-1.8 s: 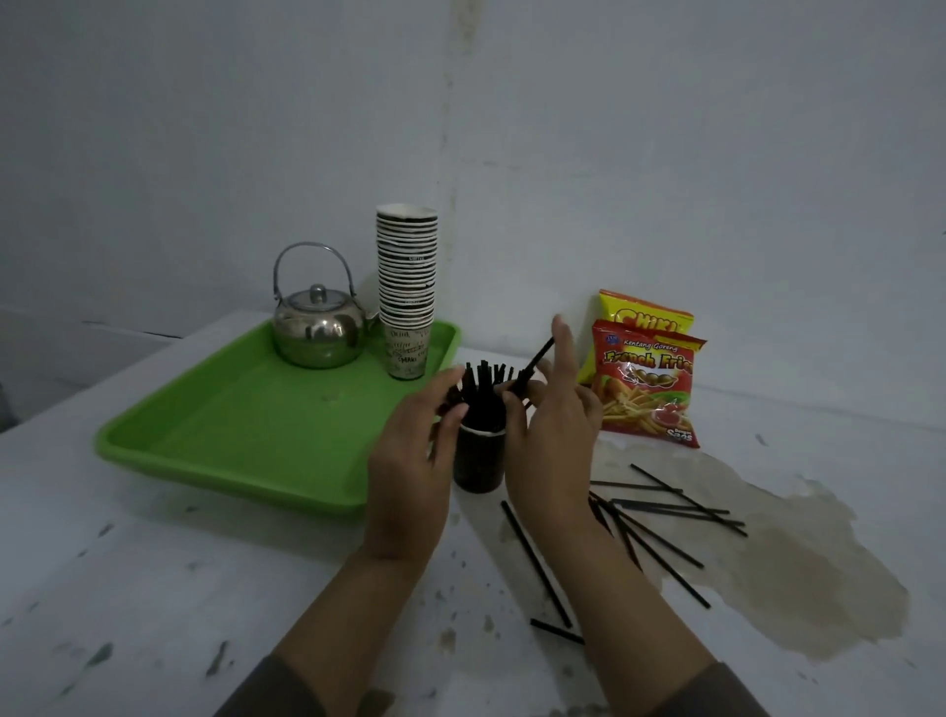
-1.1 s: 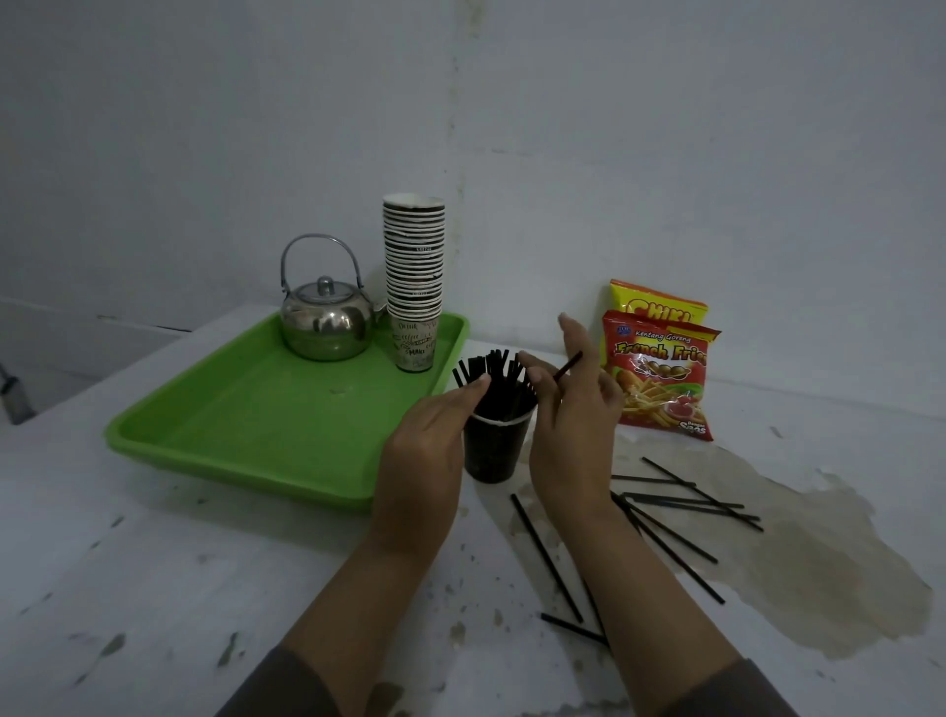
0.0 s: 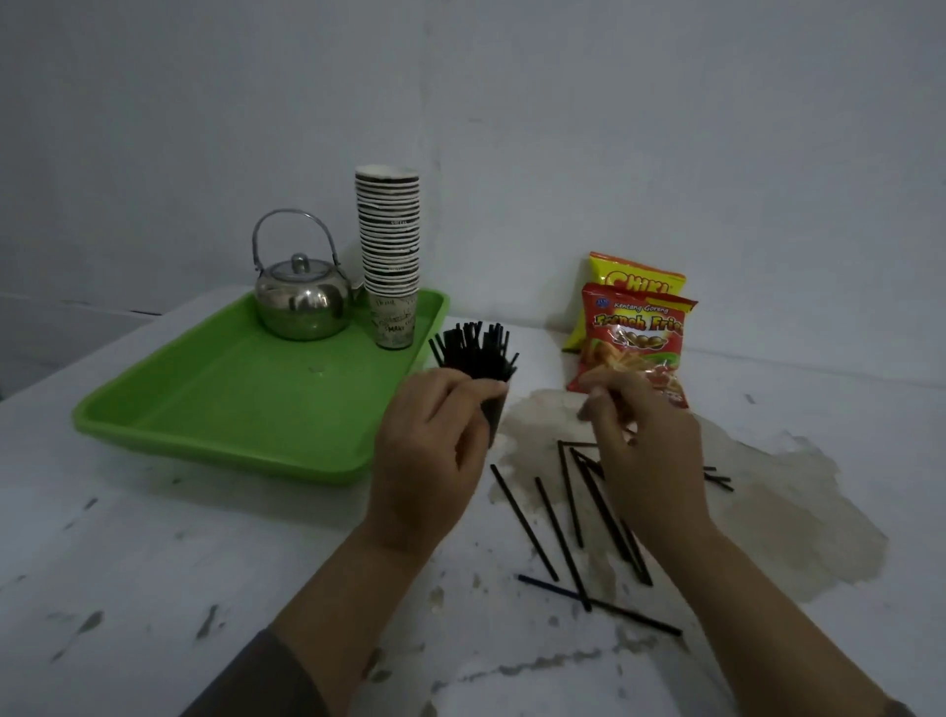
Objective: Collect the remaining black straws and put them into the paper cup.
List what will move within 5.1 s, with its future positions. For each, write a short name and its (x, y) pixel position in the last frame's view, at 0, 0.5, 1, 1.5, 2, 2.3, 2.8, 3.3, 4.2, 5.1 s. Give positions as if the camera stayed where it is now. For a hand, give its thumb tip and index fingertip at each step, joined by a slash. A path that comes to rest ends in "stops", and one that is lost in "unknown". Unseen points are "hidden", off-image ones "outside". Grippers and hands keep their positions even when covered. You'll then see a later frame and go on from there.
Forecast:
pair of black straws: (525, 522) (542, 548) (537, 541) (584, 564) (588, 566) (593, 553) (623, 500) (558, 427) (422, 340) hidden
small bunch of black straws: (599, 605) (594, 590) (630, 572) (682, 511) (615, 497) (662, 515) (729, 545) (712, 514) (521, 317) hidden
left hand: (466, 391)/(488, 373) (526, 510)/(551, 526) (523, 520)/(540, 529) (566, 547)/(597, 548) (576, 554)/(581, 559) (588, 529)/(584, 538) (602, 500)/(635, 471) (553, 427)/(556, 357) (442, 345)/(399, 285) (475, 372)/(465, 335)
right hand: (593, 388)/(573, 387) (609, 616)/(593, 606) (637, 571)/(632, 578) (694, 525)/(657, 483) (629, 517)/(612, 510) (672, 516)/(660, 525) (708, 523)/(677, 516) (707, 455)/(671, 462) (518, 323)/(526, 270) (496, 357)/(490, 326)

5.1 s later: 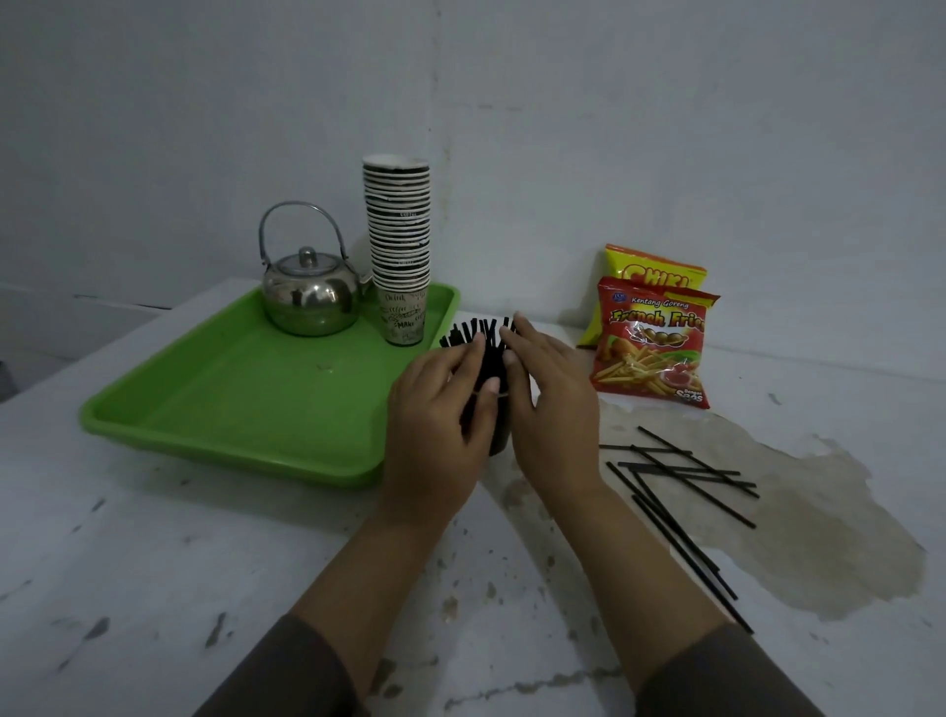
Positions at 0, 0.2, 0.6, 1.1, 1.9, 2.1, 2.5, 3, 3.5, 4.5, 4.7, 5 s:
small bunch of black straws: (676, 528) (676, 528) (676, 528) (670, 526) (751, 505) (800, 477) (905, 476) outside (909, 471) (586, 271) (542, 304) hidden
pair of black straws: (613, 524) (613, 524) (613, 524) (613, 524) (606, 511) (609, 536) (768, 538) (761, 575) (741, 564) (493, 274) (486, 293) hidden
left hand: (489, 372)/(479, 334) (478, 372)/(462, 316) (592, 455)/(624, 431) (577, 470)/(610, 463) (579, 515)/(609, 522) (589, 525)/(599, 531) (717, 512)/(749, 515) (754, 588)/(795, 593) (718, 591)/(755, 598) (507, 259)/(508, 212) (501, 307)/(507, 274) (496, 331)/(503, 330)
right hand: (510, 357)/(504, 323) (538, 325)/(531, 292) (669, 460)/(665, 457) (693, 523)/(679, 530) (750, 495)/(737, 477) (786, 481)/(779, 465) (894, 478)/(914, 450) (935, 476)/outside (882, 471)/outside (561, 283)/(650, 199) (520, 327)/(567, 246) (512, 343)/(495, 322)

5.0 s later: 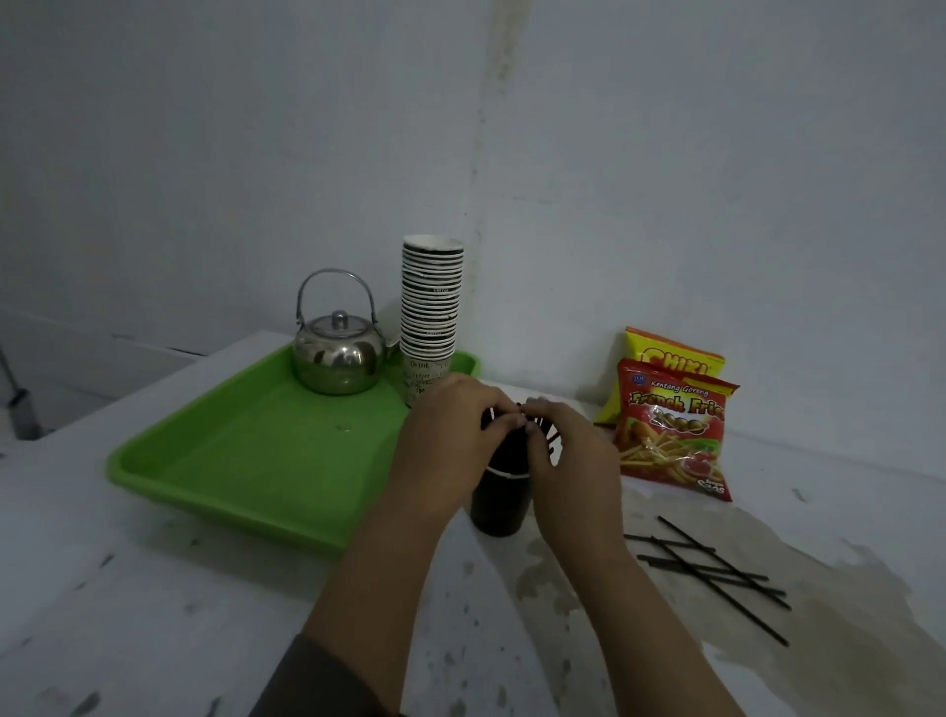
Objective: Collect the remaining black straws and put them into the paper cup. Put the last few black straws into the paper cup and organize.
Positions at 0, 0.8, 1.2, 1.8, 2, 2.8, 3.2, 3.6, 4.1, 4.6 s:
small bunch of black straws: (707, 572) (707, 572) (673, 566) (670, 580) (665, 575) (816, 530) (865, 522) (889, 509) (900, 505) (883, 505)
pair of black straws: (720, 591) (720, 591) (720, 591) (720, 591) (720, 591) (720, 591) (717, 567) (702, 594) (740, 623) (747, 637)
left hand: (519, 411)/(526, 410) (700, 559)/(739, 533) (649, 534)/(676, 505) (638, 527)/(667, 503) (636, 524)/(664, 502) (649, 534)/(671, 513) (664, 538)/(683, 528) (647, 536)/(667, 543) (715, 600)/(765, 606) (737, 611)/(742, 615)
right hand: (534, 423)/(518, 401) (763, 521)/(756, 501) (682, 561)/(673, 548) (675, 566)/(666, 547) (671, 564)/(667, 553) (814, 503)/(782, 485) (876, 498)/(857, 490) (901, 486)/(876, 472) (917, 481)/(892, 468) (899, 480)/(876, 467)

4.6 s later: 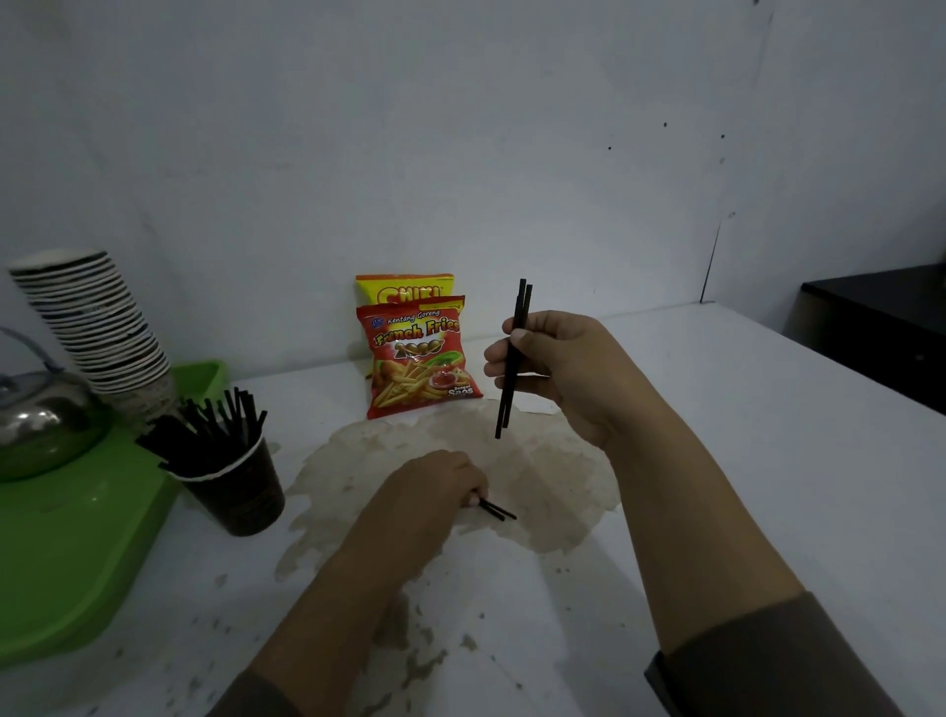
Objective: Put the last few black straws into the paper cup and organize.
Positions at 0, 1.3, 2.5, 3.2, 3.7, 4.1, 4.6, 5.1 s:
dark paper cup of straws: (236, 491) (236, 491) (236, 491) (236, 491) (236, 491) (236, 491) (246, 480) (283, 432)
small bunch of black straws: (513, 358) (150, 306) (174, 364) hidden hidden hidden hidden hidden
pair of black straws: (482, 503) outside outside hidden hidden hidden hidden hidden
left hand: (475, 486)/(486, 486) outside (169, 398)/(167, 377) (184, 413)/(203, 385) (158, 399)/(163, 349) (202, 426)/(215, 379) (139, 395)/(225, 373) (223, 384)/(238, 365)
right hand: (519, 333)/(499, 330) (217, 289)/(190, 284) (220, 356)/(214, 288) (208, 409)/(201, 392) (214, 387)/(210, 352) (221, 397)/(250, 347) (239, 424)/(289, 374) (290, 376)/(289, 380)

